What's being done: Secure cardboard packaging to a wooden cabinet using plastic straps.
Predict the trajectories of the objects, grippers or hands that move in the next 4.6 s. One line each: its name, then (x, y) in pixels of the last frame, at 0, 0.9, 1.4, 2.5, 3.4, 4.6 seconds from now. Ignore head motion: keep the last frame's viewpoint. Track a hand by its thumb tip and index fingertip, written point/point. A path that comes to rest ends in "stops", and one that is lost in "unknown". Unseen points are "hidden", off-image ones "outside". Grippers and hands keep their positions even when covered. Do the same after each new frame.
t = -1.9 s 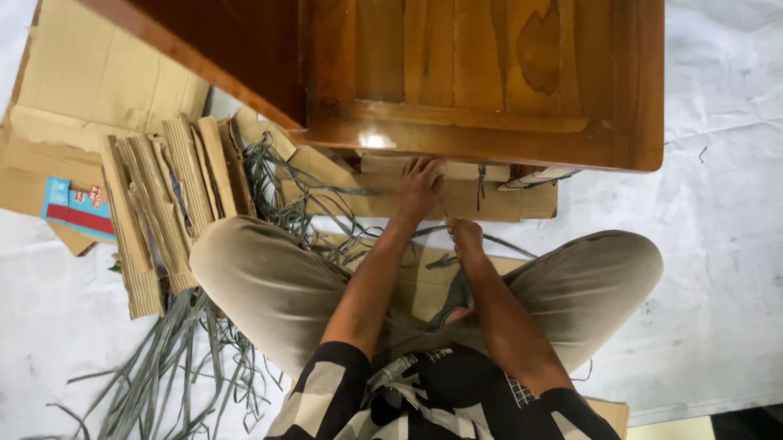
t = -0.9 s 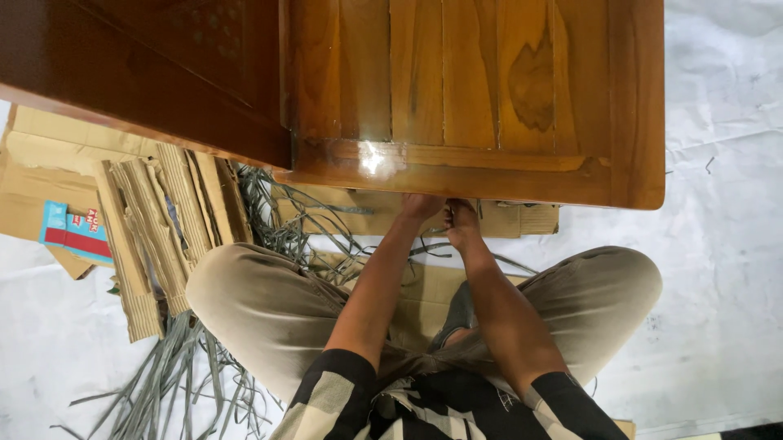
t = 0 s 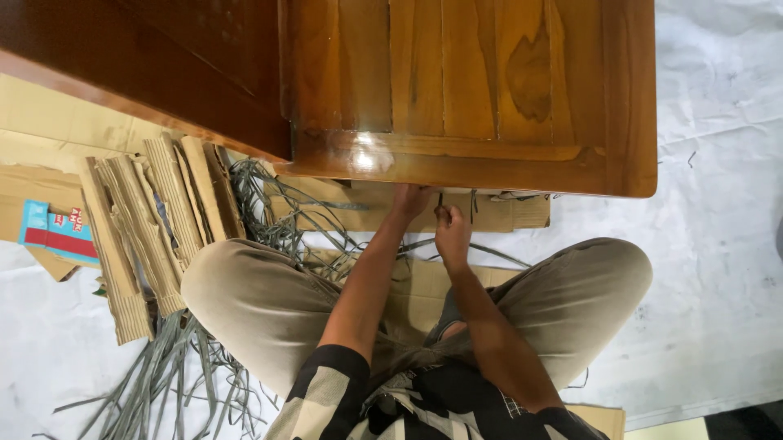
short grey plastic strap: (440, 202) (444, 192) (446, 197) (439, 207) (443, 188) (447, 182)
left hand: (436, 183)/(428, 187) (448, 184)/(435, 191) (446, 191)/(437, 193) (445, 197)/(440, 183) (441, 175)/(437, 176) (443, 186)/(446, 179)
right hand: (442, 208)/(437, 211) (471, 177)/(467, 173) (451, 197)/(448, 196) (436, 209)/(438, 209) (449, 203)/(443, 204) (450, 185)/(455, 182)

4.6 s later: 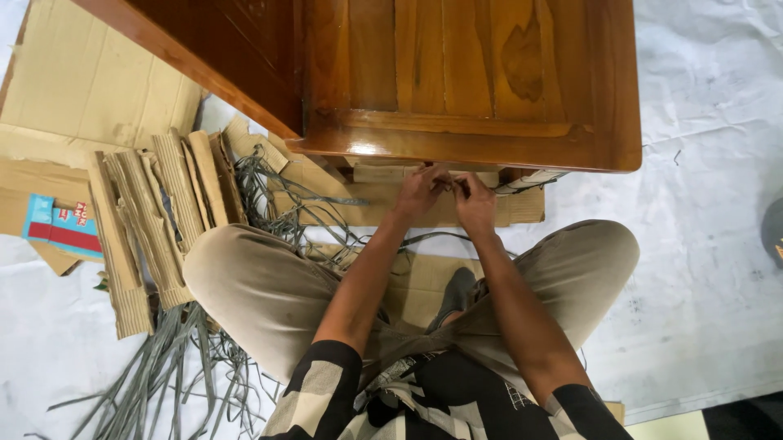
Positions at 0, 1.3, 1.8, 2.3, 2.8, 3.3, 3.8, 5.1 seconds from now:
left hand: (445, 185)/(448, 179) (444, 180)/(441, 179) (431, 164)/(427, 167) (428, 163)/(425, 163) (432, 175)/(430, 175) (436, 177)/(432, 171) (441, 181)/(439, 177) (438, 182)/(435, 178)
right hand: (452, 184)/(457, 180) (449, 183)/(447, 187) (449, 196)/(450, 192) (451, 206)/(441, 196) (454, 179)/(453, 176) (444, 186)/(443, 182) (448, 180)/(448, 182) (444, 186)/(443, 182)

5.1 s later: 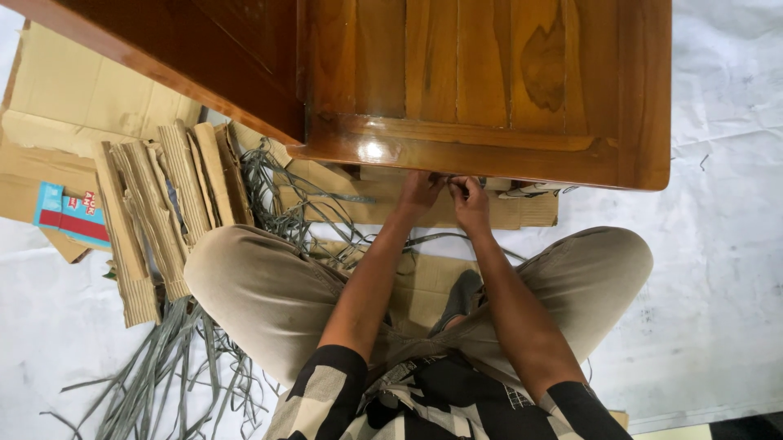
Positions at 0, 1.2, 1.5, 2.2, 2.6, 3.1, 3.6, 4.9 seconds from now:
short grey plastic strap: hidden hidden hidden hidden hidden (401, 225) (414, 197) (412, 172)
left hand: (446, 180)/(444, 176) (439, 175)/(439, 174) (445, 177)/(440, 172) (447, 174)/(443, 169) (427, 177)/(428, 166) (383, 218)/(387, 214) (406, 183)/(402, 185) (423, 179)/(421, 185)
right hand: (452, 185)/(451, 181) (454, 200)/(456, 203) (454, 205)/(455, 207) (449, 211)/(450, 219) (435, 223)/(435, 225) (426, 215)/(424, 216) (425, 180)/(421, 184) (428, 193)/(428, 197)

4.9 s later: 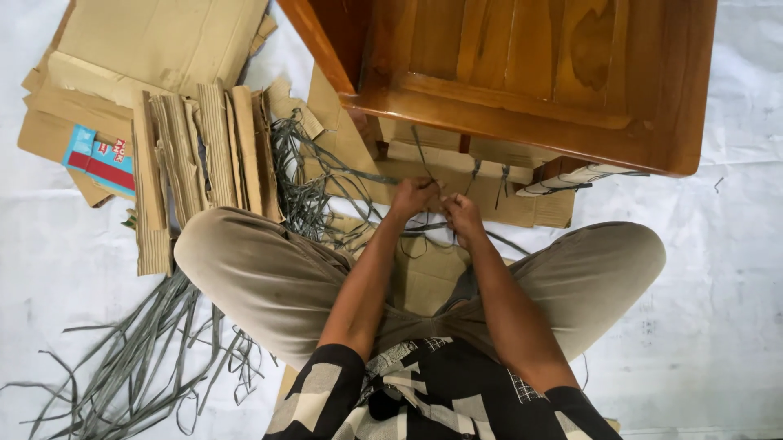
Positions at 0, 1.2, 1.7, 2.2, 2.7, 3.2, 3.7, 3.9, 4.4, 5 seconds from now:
short grey plastic strap: (431, 178) (443, 201) (440, 211) (440, 201) (447, 189) (447, 185) (451, 186) (449, 190) (442, 197) (446, 189)
left hand: (441, 186)/(437, 192) (434, 190)/(434, 184) (438, 194)/(436, 190) (443, 191)/(440, 185) (444, 189)/(440, 184) (444, 189)/(439, 183) (445, 185)/(439, 178) (446, 184)/(439, 177) (446, 185)/(438, 178) (447, 178)/(438, 171)
right hand: (443, 200)/(443, 204) (446, 205)/(443, 203) (444, 199)/(442, 200) (446, 199)/(438, 196) (456, 187)/(455, 196) (458, 174)/(453, 183) (458, 182)/(450, 188) (450, 196)/(443, 201) stops

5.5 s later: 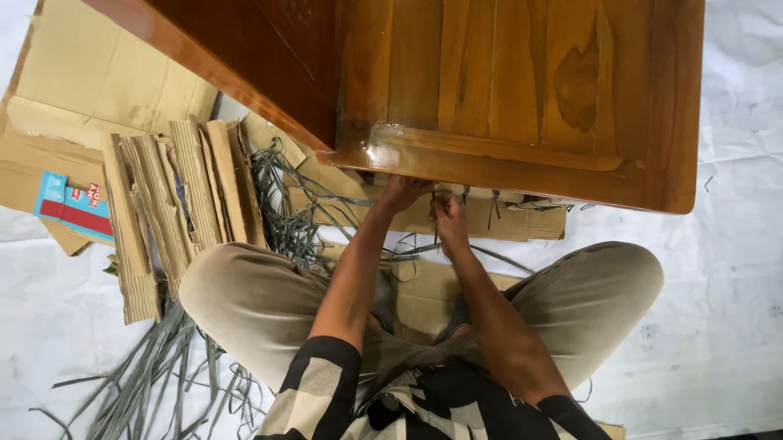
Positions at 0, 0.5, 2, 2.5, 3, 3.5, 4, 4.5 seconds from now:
left hand: (438, 190)/(433, 178) (437, 195)/(432, 176) (436, 192)/(427, 169) (432, 190)/(424, 171) (433, 189)/(424, 168) (430, 184)/(423, 163) (430, 182)/(426, 158) (426, 179)/(428, 168)
right hand: (435, 200)/(432, 199) (430, 200)/(433, 198) (443, 187)/(445, 179) (438, 192)/(438, 185) (441, 187)/(447, 189) (436, 188)/(439, 190) (442, 179)/(445, 186) (437, 197)/(433, 192)

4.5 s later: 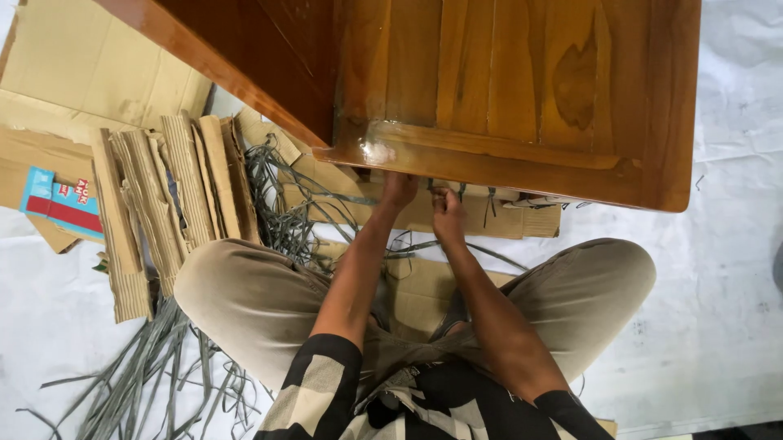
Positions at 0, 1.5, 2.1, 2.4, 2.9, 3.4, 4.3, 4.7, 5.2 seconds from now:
left hand: (424, 177)/(426, 166) (424, 187)/(422, 167) (428, 187)/(428, 174) (428, 190)/(426, 183) (425, 189)/(424, 179) (425, 185)/(426, 174) (423, 183)/(422, 177) (421, 180)/(416, 177) (422, 178)/(414, 178)
right hand: (435, 195)/(432, 190) (432, 183)/(433, 185) (434, 179)/(446, 180) (433, 185)/(433, 180) (431, 191)/(431, 185) (432, 187)/(433, 184) (429, 186)/(431, 183) (435, 202)/(433, 202) (429, 212)/(430, 213)

